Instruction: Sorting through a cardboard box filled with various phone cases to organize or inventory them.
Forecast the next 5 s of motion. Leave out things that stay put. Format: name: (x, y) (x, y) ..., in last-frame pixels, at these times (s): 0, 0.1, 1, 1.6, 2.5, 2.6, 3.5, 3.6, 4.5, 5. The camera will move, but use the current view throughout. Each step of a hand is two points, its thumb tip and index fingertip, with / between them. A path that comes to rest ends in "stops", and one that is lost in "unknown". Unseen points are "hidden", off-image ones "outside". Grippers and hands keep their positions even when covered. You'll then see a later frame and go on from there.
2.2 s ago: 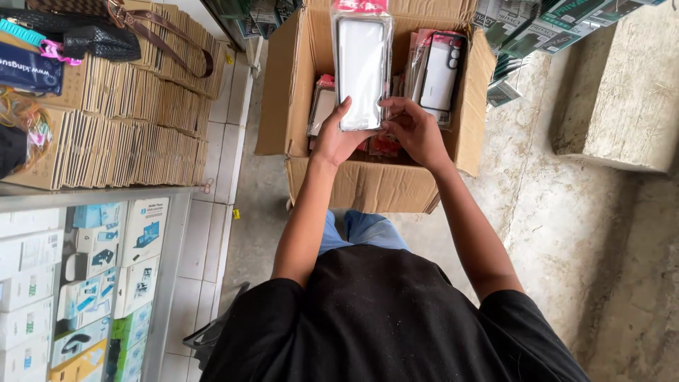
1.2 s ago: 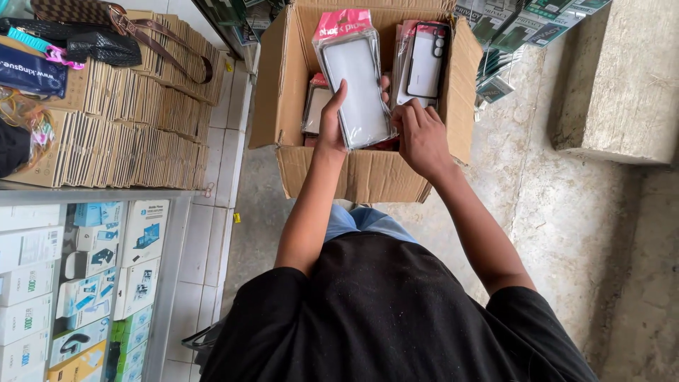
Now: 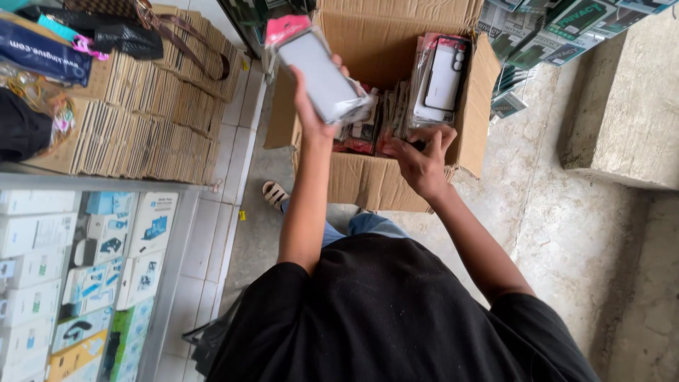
clear phone case with black rim: (320, 76) (308, 73) (347, 56) (361, 92) (390, 87) (376, 91) (357, 102) (360, 109) (429, 91) (400, 87)
clear plastic sleeve with pink header: (315, 70) (304, 64) (342, 45) (344, 65) (365, 81) (381, 77) (355, 90) (360, 95) (440, 86) (430, 78)
white foam insert: (320, 76) (308, 73) (344, 51) (358, 90) (384, 83) (371, 87) (412, 91) (433, 95) (490, 110) (443, 57)
thin white protective sheet: hidden hidden hidden hidden hidden hidden (357, 103) (360, 109) (429, 91) (400, 88)
left hand: (293, 69)/(332, 54) (282, 65)/(320, 48) (325, 57)/(362, 32) (307, 34)/(311, 29) (358, 83)/(369, 78) (348, 82)/(366, 78) (335, 88)/(350, 91) (338, 90)/(350, 90) (421, 64)/(415, 65) (389, 60)/(400, 70)
right hand: (392, 150)/(391, 143) (395, 149)/(395, 142) (372, 120)/(378, 108) (391, 129)/(391, 139) (391, 121)/(419, 100) (375, 126)/(395, 102) (418, 110)/(425, 110) (438, 111)/(466, 94) (476, 140)/(478, 125) (438, 79)/(438, 65)

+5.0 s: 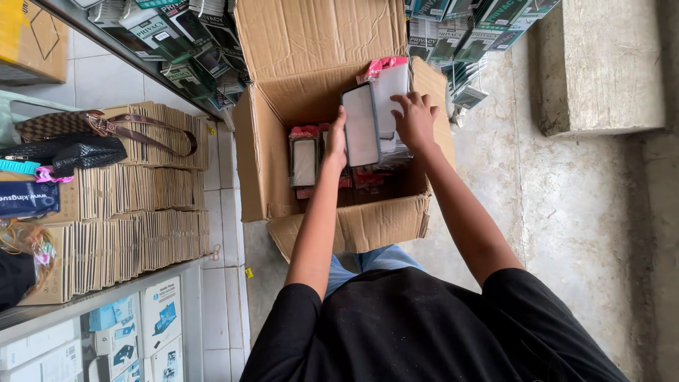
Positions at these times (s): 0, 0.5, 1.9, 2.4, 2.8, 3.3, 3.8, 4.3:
clear phone case with black rim: (361, 125) (383, 134) (298, 175) (308, 171) (301, 173) (340, 155) (378, 106) (382, 106)
white foam insert: (393, 100) (387, 113) (387, 113) (387, 113) (387, 113) (387, 113) hidden hidden
thin white protective sheet: (361, 125) (383, 134) (301, 170) (311, 174) (364, 92) (392, 110) (379, 99) (379, 99)
left hand: (341, 106)/(356, 107) (366, 112)/(381, 113) (278, 160)/(286, 163) (286, 156)/(298, 159) (277, 159)/(291, 150) (317, 135)/(335, 130) (356, 86)/(365, 83) (372, 105)/(354, 84)
right hand: (395, 110)/(391, 98) (376, 132)/(379, 102) (285, 174)/(297, 143) (303, 173)/(306, 166) (367, 89)/(378, 70) (395, 110)/(390, 96) (394, 110)/(398, 72) (383, 134)/(380, 113)

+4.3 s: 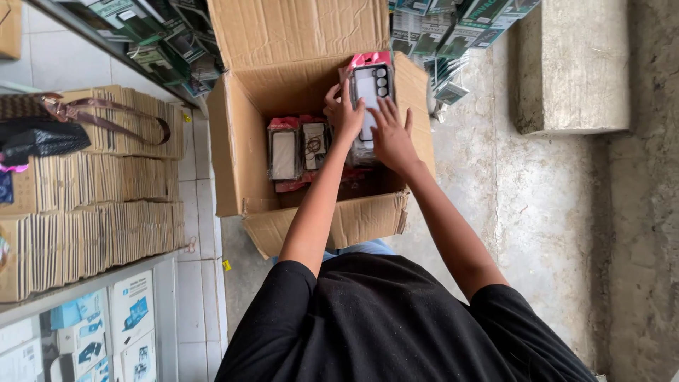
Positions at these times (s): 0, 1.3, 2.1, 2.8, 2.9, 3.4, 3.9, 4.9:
clear phone case with black rim: (373, 101) (372, 86) stops
clear phone case with black rim: (282, 155) (284, 133) (270, 122) (266, 138) (272, 136) (267, 131) (284, 143) (322, 150)
clear plastic sleeve with pink header: (282, 150) (289, 134) (275, 108) (264, 125) (270, 118) (265, 119) (276, 130) (254, 111)
white foam insert: hidden (289, 137) (279, 118) (271, 129) (278, 127) (272, 122) (288, 135) (327, 144)
left hand: (363, 99)/(345, 77) (281, 146)/(275, 143) (270, 129)/(299, 111) (257, 125)/(286, 112) (267, 125)/(290, 109) (254, 123)/(280, 97) (232, 118)/(247, 101) (243, 113)/(247, 91)
right hand: (374, 130)/(371, 107) (295, 143)/(303, 135) (319, 145)/(321, 128) (330, 172)/(340, 162) (316, 191)/(322, 161) (316, 181)/(318, 183) (333, 163)/(331, 167) (352, 152)/(351, 148)

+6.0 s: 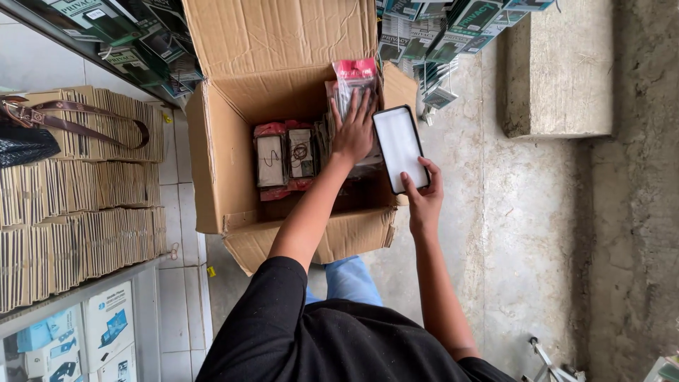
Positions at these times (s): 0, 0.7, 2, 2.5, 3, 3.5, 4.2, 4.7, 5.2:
clear phone case with black rim: (400, 149) (404, 156) (241, 219) (291, 187) (297, 181) (247, 207) (257, 219) (249, 210) (284, 202)
clear plastic sleeve with pink header: (358, 101) (361, 109) (334, 141) stops
white foam insert: (400, 149) (405, 156) (236, 249) (326, 173) (351, 155) (331, 188) stops
thin white protective sheet: hidden hidden (239, 187) (297, 174) (304, 170) (261, 188) (268, 204) (288, 177) (348, 145)
left hand: (372, 123)/(376, 95) (371, 130)/(374, 107) (235, 213)/(264, 187) (278, 170)/(293, 157) (288, 164)/(322, 159) (237, 191)/(272, 171) (245, 199)/(282, 183) (235, 189)/(271, 172) (274, 182)/(282, 164)
right hand: (403, 174)/(419, 159) (404, 178)/(420, 162) (268, 222)/(275, 210) (350, 162)/(349, 155) (354, 156)/(352, 139) (258, 194)/(257, 163) (257, 202)/(271, 169) (291, 179)/(318, 135) (351, 141)/(350, 126)

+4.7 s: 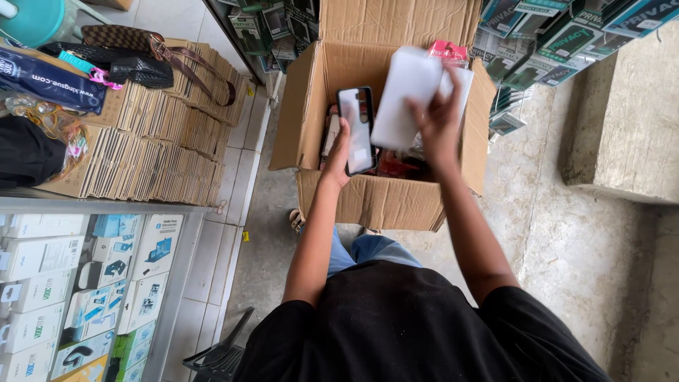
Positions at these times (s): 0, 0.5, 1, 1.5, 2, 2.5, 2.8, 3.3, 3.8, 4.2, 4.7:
clear phone case with black rim: (358, 131) (381, 138) (432, 98) (439, 111) (433, 109) (433, 109) (442, 119) (449, 127) (442, 130) (409, 116) (351, 141)
clear plastic sleeve with pink header: (448, 80) (448, 80) (448, 80) (448, 80) (448, 80) (448, 80) (439, 103) (455, 115) (450, 119) (422, 102) (351, 135)
thin white protective sheet: (406, 99) (438, 111) (435, 117) (435, 117) (435, 117) (435, 117) (439, 127) (443, 133) (437, 136) (407, 123) (351, 146)
left hand: (341, 121)/(367, 121) (369, 128)/(373, 120) (421, 95)/(420, 82) (427, 124)/(417, 95) (386, 137)/(375, 115) (383, 137)/(390, 127) (416, 148)/(420, 127) (430, 143)/(422, 128) (425, 139)/(419, 134) (396, 124)/(395, 112) (346, 159)/(339, 136)
right hand: (408, 102)/(444, 65) (441, 108)/(444, 94) (466, 100)/(477, 79) (437, 144)/(442, 122) (387, 122)/(382, 109) (382, 125)/(378, 111) (449, 141)/(457, 122) (454, 149)/(469, 124) (456, 150)/(468, 128) (416, 127)/(439, 102) (360, 152)/(369, 141)

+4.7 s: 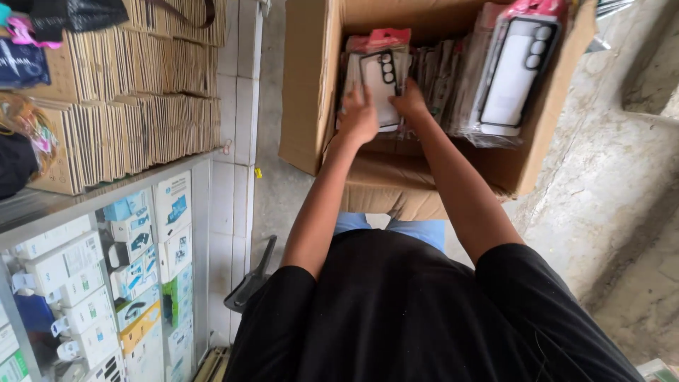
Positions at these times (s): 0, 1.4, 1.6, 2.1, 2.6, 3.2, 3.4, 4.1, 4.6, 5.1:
clear phone case with black rim: (518, 72) (519, 106) (524, 105) (525, 105) (448, 49) (390, 53) (388, 58) (376, 104) stops
clear plastic sleeve with pink header: (518, 68) (522, 100) (528, 102) (528, 100) (450, 44) (391, 48) (389, 54) (377, 99) stops
thin white protective sheet: (516, 75) (520, 109) (524, 110) (525, 113) (448, 53) (389, 55) (386, 60) (375, 107) stops
clear phone case with black rim: (380, 90) (380, 124) (380, 124) (380, 124) (380, 124) hidden hidden hidden hidden hidden
clear plastic sleeve with pink header: (380, 83) (387, 120) (387, 120) (387, 120) (387, 120) hidden hidden hidden hidden hidden
thin white protective sheet: (379, 93) (381, 130) (381, 130) (381, 130) hidden hidden hidden hidden hidden hidden
black-rimmed phone case with plastic sleeves: hidden hidden hidden (570, 41) (570, 41) (570, 41) (570, 41) (496, 58) (494, 60) (461, 55)
left hand: (371, 113)/(361, 78) (504, 131)/(505, 100) (510, 144)/(501, 117) (498, 133)/(488, 102) (438, 74)/(411, 36) (416, 102)/(407, 91) (409, 91)/(402, 73) (471, 100)/(463, 66) (480, 99)/(472, 76) (436, 99)/(433, 71)
right hand: (389, 95)/(401, 77) (536, 166)/(547, 139) (530, 193)/(525, 165) (558, 179)/(599, 147) (456, 63)/(467, 42) (390, 66)/(417, 35) (394, 53)/(412, 28) (497, 135)/(510, 90) (529, 136)/(551, 98) (486, 103)/(479, 80)

